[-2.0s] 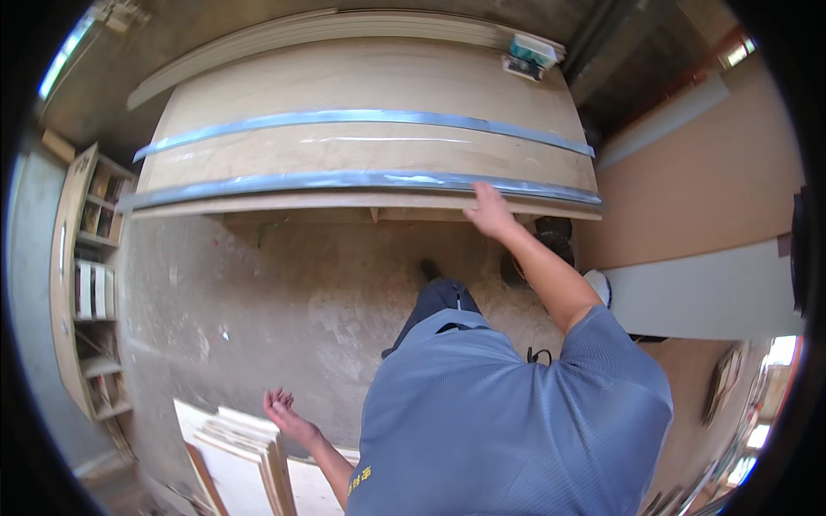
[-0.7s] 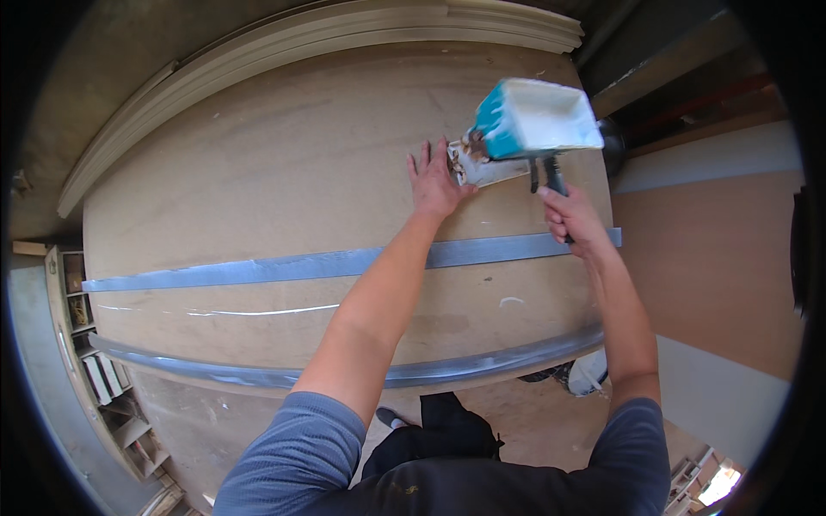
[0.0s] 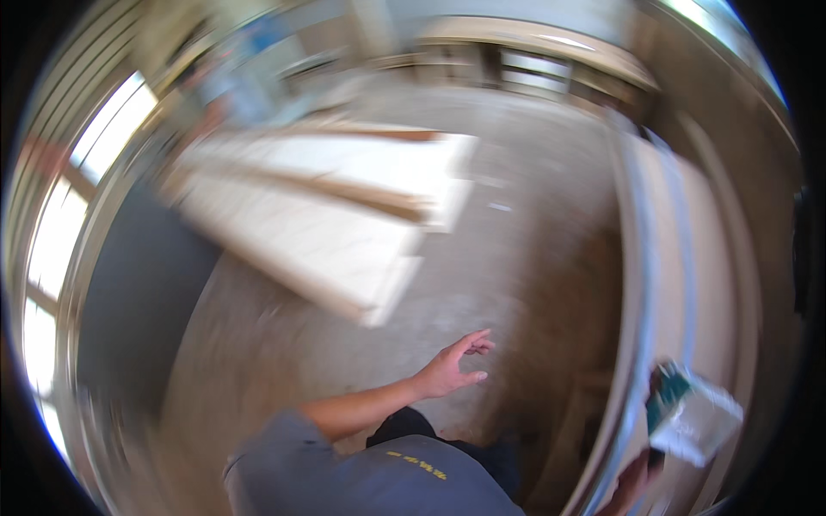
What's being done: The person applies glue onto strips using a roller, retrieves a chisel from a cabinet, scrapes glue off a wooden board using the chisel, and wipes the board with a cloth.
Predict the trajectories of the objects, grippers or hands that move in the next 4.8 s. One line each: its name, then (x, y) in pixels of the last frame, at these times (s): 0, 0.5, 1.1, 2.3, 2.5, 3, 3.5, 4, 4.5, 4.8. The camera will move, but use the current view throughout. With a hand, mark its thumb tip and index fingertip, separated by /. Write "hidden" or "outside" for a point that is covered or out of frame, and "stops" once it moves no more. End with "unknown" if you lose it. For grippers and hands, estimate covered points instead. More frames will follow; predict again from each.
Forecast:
teal glue roller with hopper: (690, 413) (325, 192) (220, 190) (223, 210) (225, 208) (218, 209) (230, 206) (234, 205) (233, 206) (223, 206)
short grey laminate strip: hidden hidden (163, 204) (213, 196) stops
short grey laminate strip: hidden hidden hidden (203, 208) (223, 220) (224, 224) (218, 229) (218, 227) (215, 238) (214, 228)
left hand: (482, 373)/(484, 326) (215, 320)/(205, 299) (173, 222)/(176, 208) (216, 215)/(224, 191) (210, 224)/(219, 203) (215, 226)/(219, 209) (212, 236)/(215, 221) (213, 235)/(214, 220) (208, 246)/(212, 231) (210, 235)/(217, 211)
right hand: (648, 444)/(648, 442) (325, 245)/(335, 252) (215, 220)/(217, 226) (211, 237)/(213, 243) (212, 234)/(214, 242) (203, 232)/(205, 239) (215, 235)/(216, 243) (217, 235)/(218, 242) (215, 235)/(217, 240) (203, 231)/(205, 238)

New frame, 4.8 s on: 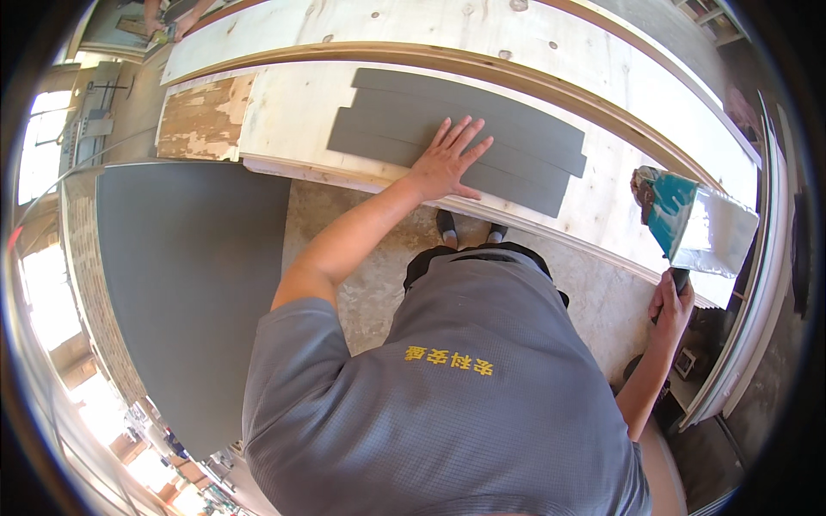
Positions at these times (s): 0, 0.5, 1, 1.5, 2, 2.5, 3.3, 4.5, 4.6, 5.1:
teal glue roller with hopper: (693, 222) (690, 233) (676, 222) (598, 190) (604, 176) (547, 137) (372, 90) (437, 87) (390, 76) (416, 52)
left hand: (481, 193)/(491, 139) (488, 145)/(491, 110) (485, 112)/(477, 78) (470, 120)/(465, 92) (366, 121)/(357, 101) (369, 119)/(359, 100) (358, 179)/(337, 158) (346, 156)/(331, 143) (348, 155)/(332, 143) (319, 132)/(304, 109)
right hand: (667, 270)/(663, 277) (666, 276)/(664, 285) (667, 261)/(665, 266) (617, 210)/(625, 219) (625, 186)/(639, 204) (575, 144)/(596, 162) (395, 90)/(427, 102) (465, 94)/(494, 103) (430, 81)/(446, 85) (447, 56)/(479, 74)

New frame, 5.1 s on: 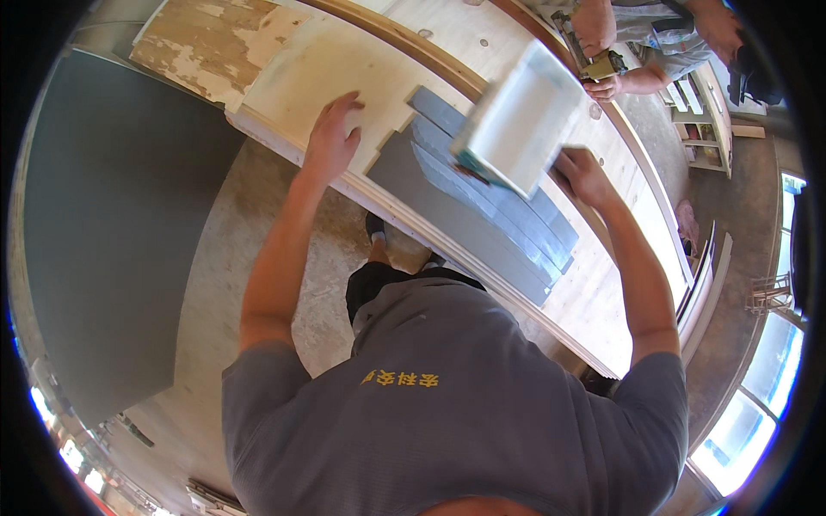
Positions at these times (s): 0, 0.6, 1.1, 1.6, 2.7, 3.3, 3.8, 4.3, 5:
teal glue roller with hopper: (519, 120) (559, 205) (526, 144) (472, 93) (587, 239) (571, 272) (512, 256) (551, 303) (541, 295)
short grey laminate strip: (445, 114) (484, 135) (447, 115) (524, 190) (455, 154) (442, 223) (469, 227) (468, 219) (432, 219)
left hand: (357, 129)/(356, 95) (433, 108)/(449, 66) (375, 77)/(456, 109) (372, 88)/(428, 88) (153, 79)/(213, 41) (235, 129)/(297, 127) (252, 90)/(337, 95) (247, 73)/(324, 77) (251, 132)/(294, 132)
right hand: (549, 149)/(559, 177) (582, 235)/(576, 256) (559, 180)/(559, 211) (531, 116)/(518, 152) (602, 269)/(600, 252) (586, 301)/(583, 289) (531, 283)/(525, 287) (565, 325)/(560, 336) (557, 318)/(558, 324)

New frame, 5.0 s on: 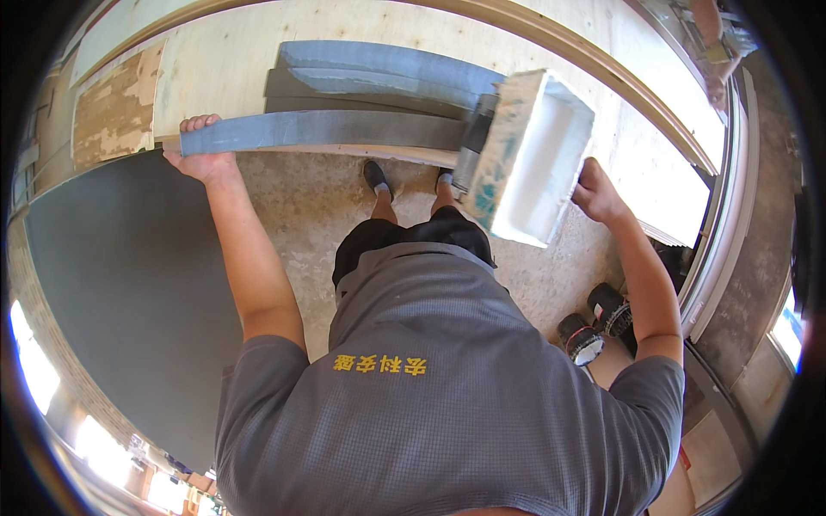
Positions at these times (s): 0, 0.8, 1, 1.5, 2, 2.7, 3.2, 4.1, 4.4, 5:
teal glue roller with hopper: (527, 157) (584, 191) (640, 220) (615, 253) (633, 243) (621, 153) (610, 190) (527, 184) (528, 158) (402, 79)
short grey laminate strip: (336, 128) (315, 130) (365, 93) (638, 93) (622, 147) (621, 169) stops
short grey laminate strip: (374, 103) (374, 103) (374, 103) (374, 103) (374, 103) (374, 103) (395, 124) (313, 163) (272, 162) (232, 158)
left hand: (164, 155)/(185, 134) (164, 152)/(188, 128) (177, 124)/(197, 93) outside (491, 63)/(487, 74) (238, 138)/(212, 132) (286, 136)/(253, 103) (248, 156)/(262, 133) (218, 149)/(229, 124) (169, 127)/(229, 105)
right hand: (556, 179)/(565, 188) (608, 215)/(609, 211) (646, 251)/(646, 238) (615, 286)/(610, 270) (626, 270)/(609, 274) (626, 188)/(614, 198) (598, 230)/(579, 239) (513, 229)/(517, 223) (545, 203)/(550, 175) (434, 127)/(428, 118)

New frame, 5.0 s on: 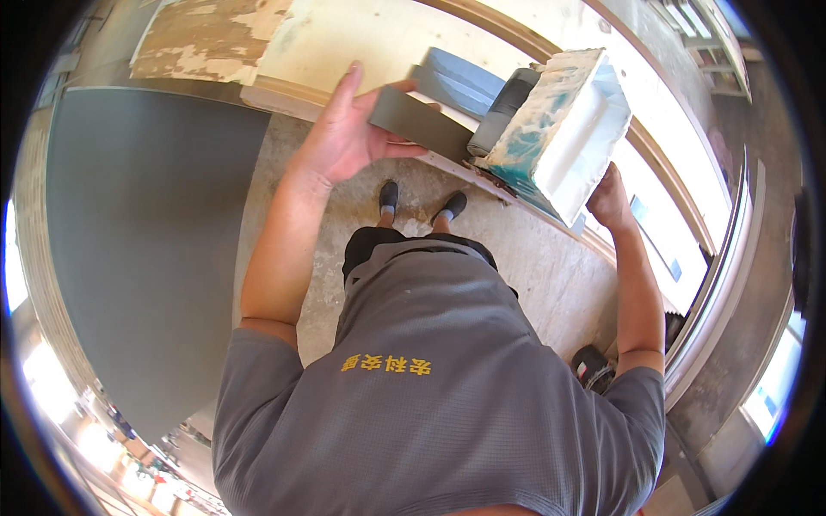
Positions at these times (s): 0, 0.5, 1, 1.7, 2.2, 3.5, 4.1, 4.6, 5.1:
teal glue roller with hopper: (555, 135) (496, 51) (654, 274) (623, 299) (605, 234) (628, 247) (627, 213) (622, 203) (558, 141)
short grey laminate strip: (452, 138) (528, 191) (485, 142) (516, 160) (518, 157) (516, 154) (527, 158) (523, 153) (480, 134)
left hand: (358, 66)/(419, 83) (359, 63)/(424, 57) (374, 88)/(396, 76) (387, 118)/(393, 92) (347, 100)/(359, 93) (389, 107)/(376, 87) (386, 118)/(373, 96) (380, 124)/(377, 95) (379, 124)/(379, 97)
right hand: (568, 182)/(564, 174) (528, 113)/(530, 105) (629, 304)/(628, 294) (599, 326)/(595, 328) (611, 271)/(612, 265) (624, 282)/(623, 282) (639, 241)/(643, 245) (638, 222)/(646, 235) (582, 162)/(592, 176)

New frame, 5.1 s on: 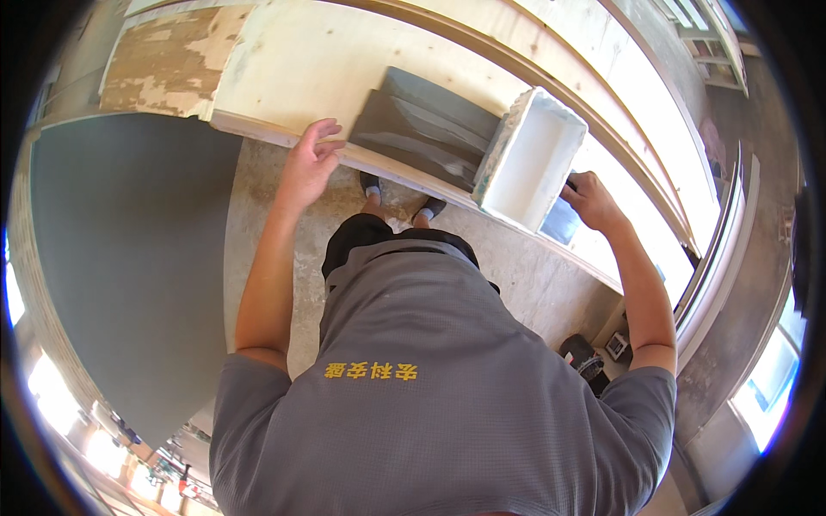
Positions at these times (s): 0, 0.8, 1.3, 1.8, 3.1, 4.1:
teal glue roller with hopper: (529, 159) (474, 91) (574, 191) (413, 94) (454, 117) (622, 230)
short grey laminate strip: (436, 156) (436, 156) (432, 160) (479, 181) stops
left hand: (335, 153)/(334, 123) (319, 140)/(316, 114) (355, 132)/(352, 108) (283, 164)/(277, 142) (340, 134)/(337, 73) unknown
right hand: (554, 183)/(565, 195) (506, 119)/(512, 147) (594, 219)/(597, 240) (445, 125)/(473, 138) (483, 141)/(496, 153) (638, 260)/(642, 272)

